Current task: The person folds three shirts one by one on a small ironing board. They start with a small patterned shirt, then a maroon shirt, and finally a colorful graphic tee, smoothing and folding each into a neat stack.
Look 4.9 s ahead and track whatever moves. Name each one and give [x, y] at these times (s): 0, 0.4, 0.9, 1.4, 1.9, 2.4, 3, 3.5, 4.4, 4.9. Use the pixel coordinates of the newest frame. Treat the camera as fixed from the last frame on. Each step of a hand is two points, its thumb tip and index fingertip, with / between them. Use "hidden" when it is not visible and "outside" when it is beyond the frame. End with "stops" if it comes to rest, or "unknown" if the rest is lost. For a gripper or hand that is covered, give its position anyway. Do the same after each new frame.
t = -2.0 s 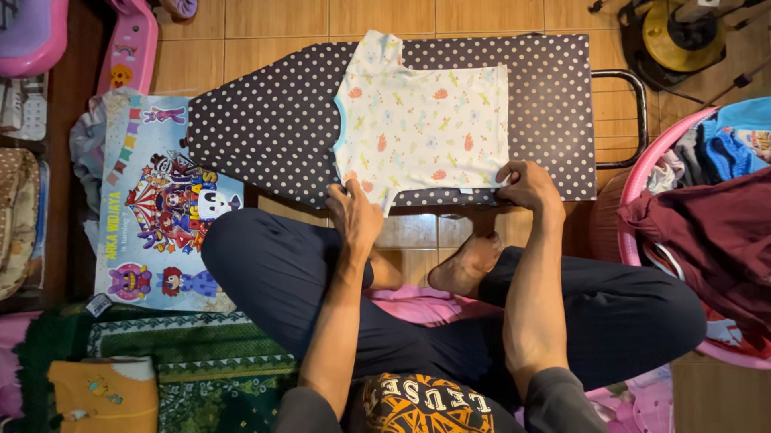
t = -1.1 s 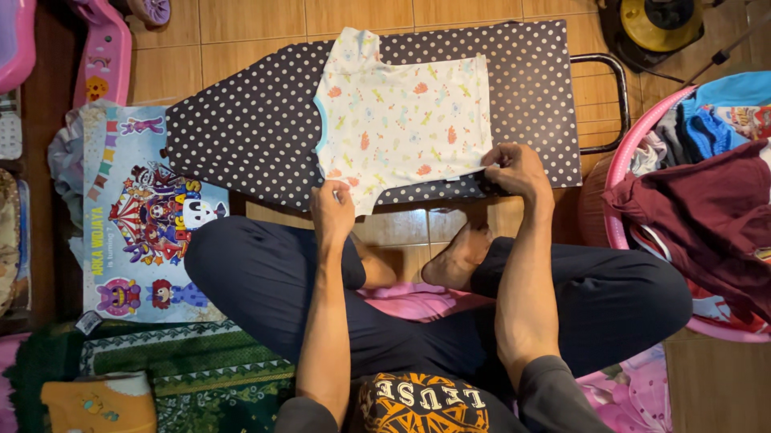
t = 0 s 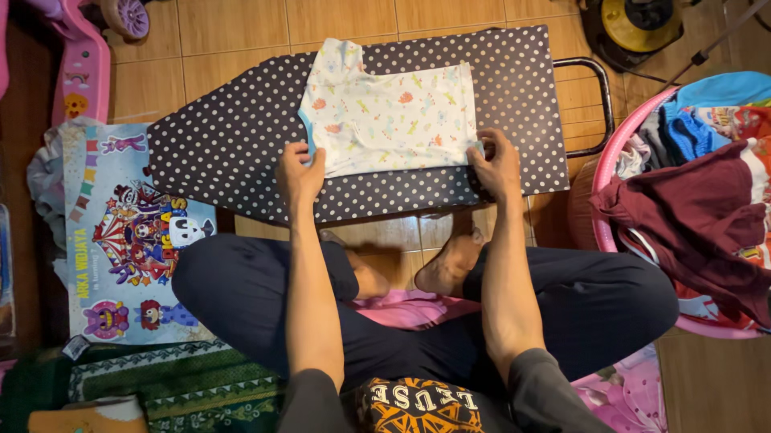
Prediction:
left hand: [321, 153]/[305, 148] [316, 173]/[310, 162] [317, 166]/[301, 162] [288, 150]/[281, 150] [301, 184]/[292, 163] [308, 182]/[297, 161] [309, 176]/[297, 163] [315, 177]/[301, 162] [352, 172]/[341, 155] [352, 172]/[340, 151]
right hand: [471, 150]/[480, 135] [473, 156]/[485, 131] [475, 156]/[485, 136] [462, 142]/[466, 127] [377, 173]/[372, 164] [330, 148]/[335, 123] [352, 140]/[356, 130] [469, 159]/[482, 147] [348, 151]/[346, 131] [354, 158]/[349, 150]

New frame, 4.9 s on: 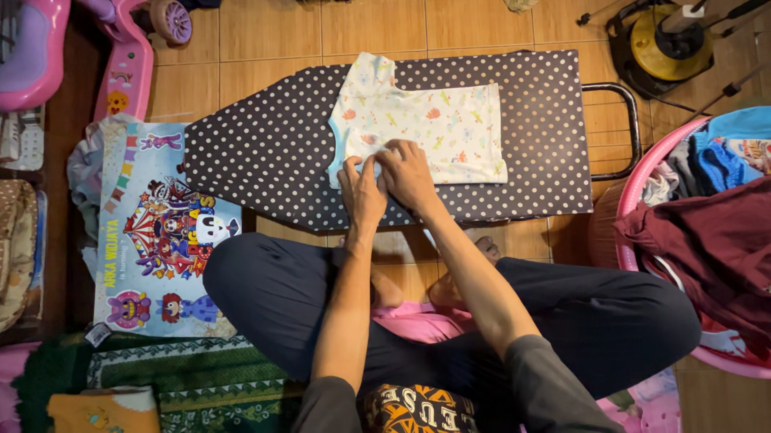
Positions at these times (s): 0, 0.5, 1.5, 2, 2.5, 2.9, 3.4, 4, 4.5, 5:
left hand: [383, 176]/[373, 155] [394, 175]/[372, 152] [328, 172]/[318, 169] [338, 174]/[323, 167] [344, 162]/[340, 135] [344, 163]/[356, 136] [335, 173]/[343, 170] [337, 173]/[346, 166] [346, 180]/[350, 170] [355, 178]/[342, 157]
right hand: [387, 163]/[383, 155] [415, 174]/[428, 147] [372, 156]/[380, 132] [368, 170]/[373, 160] [367, 165]/[372, 157] [375, 166]/[366, 151] [380, 172]/[372, 171] [379, 180]/[369, 174] [383, 179]/[371, 172] [384, 175]/[382, 157]

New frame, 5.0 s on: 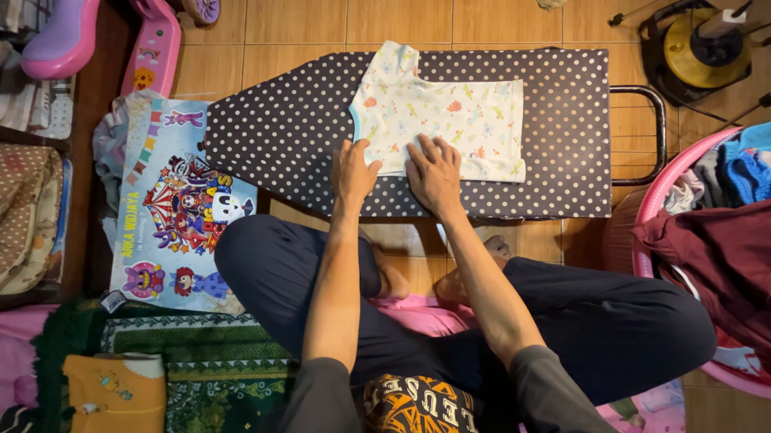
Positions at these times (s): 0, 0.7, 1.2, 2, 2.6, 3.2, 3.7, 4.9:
small white patterned shirt: [437, 124] [437, 124] [438, 136] [440, 141] [441, 136] [448, 129] stops
left hand: [379, 166]/[368, 144] [342, 111]/[339, 106] [374, 81]/[361, 73] [390, 69]/[393, 58] [384, 88]/[388, 63] [403, 125]/[399, 120] [403, 125]/[399, 118] [409, 128]/[399, 125]
right hand: [409, 165]/[409, 146] [486, 126]/[492, 109] [510, 98]/[517, 77] [517, 103]/[527, 98] [522, 109]/[525, 103] [519, 118]/[522, 114] [524, 117]/[522, 110] [530, 121]/[529, 111]

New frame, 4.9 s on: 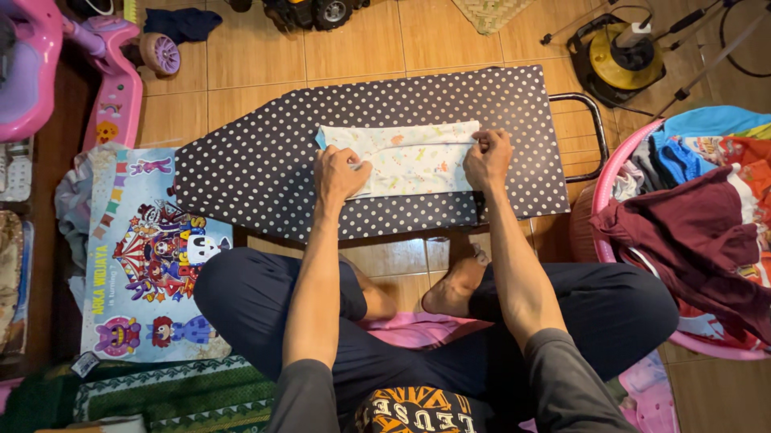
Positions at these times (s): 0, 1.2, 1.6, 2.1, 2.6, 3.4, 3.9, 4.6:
left hand: [366, 164]/[356, 161] [322, 144]/[323, 132] [318, 156]/[317, 143] [315, 158]/[315, 144] [316, 158]/[316, 143] [347, 169]/[340, 145] [336, 146]/[333, 148] [356, 159]/[338, 136]
right hand: [479, 144]/[477, 135] [439, 152]/[460, 121] [369, 182]/[362, 170] [370, 184]/[362, 173] [368, 183]/[357, 173] [367, 147]/[372, 139] [366, 147]/[372, 137] [362, 158]/[361, 128]

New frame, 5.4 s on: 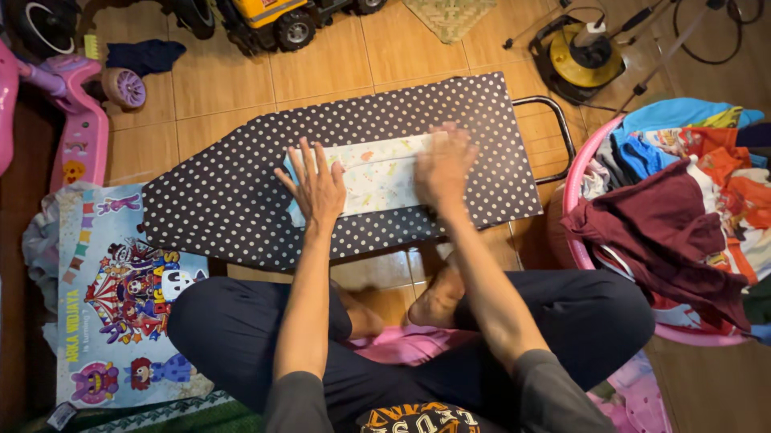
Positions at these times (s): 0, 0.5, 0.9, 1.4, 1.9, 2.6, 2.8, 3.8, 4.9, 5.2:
small white patterned shirt: [371, 177] [371, 177] [371, 177] [391, 176] [389, 181] [378, 170] [358, 180] [343, 179] [347, 189] [346, 193]
left hand: [337, 166]/[316, 145] [361, 173]/[342, 146] [363, 172]/[343, 147] [442, 146]/[438, 139] [456, 145]/[454, 135] [375, 136]/[372, 127] [341, 146]/[338, 135] [322, 153]/[322, 144] [321, 176]/[312, 168] [308, 192]/[302, 183]
right hand: [422, 152]/[437, 124] [403, 168]/[410, 141] [466, 162]/[480, 147] [459, 193]/[476, 187] [461, 200]/[472, 198] [375, 208]/[382, 196] [342, 216]/[345, 205] [349, 199]/[342, 191] [356, 223]/[362, 192] [335, 256]/[325, 236]

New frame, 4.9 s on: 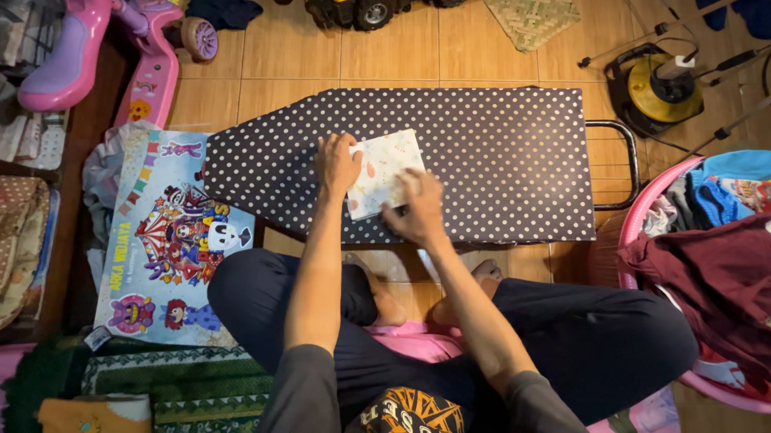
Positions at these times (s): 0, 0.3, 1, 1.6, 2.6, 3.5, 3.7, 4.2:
small white patterned shirt: [384, 172] [382, 176] [378, 176] [400, 186] [403, 192] [286, 166] [286, 162] [293, 170]
left hand: [359, 156]/[353, 146] [344, 169]/[340, 159] [346, 164]/[355, 165] [365, 151]/[356, 140] [379, 176]/[369, 168] [257, 152]/[247, 146] [275, 157]/[250, 143] [279, 162]/[253, 146]
right hand: [388, 206]/[400, 177] [361, 235]/[355, 214] [405, 204]/[397, 180] [456, 160]/[468, 138] [425, 180]/[444, 158] [311, 152]/[328, 127] [308, 156]/[320, 120] [317, 167]/[331, 131]

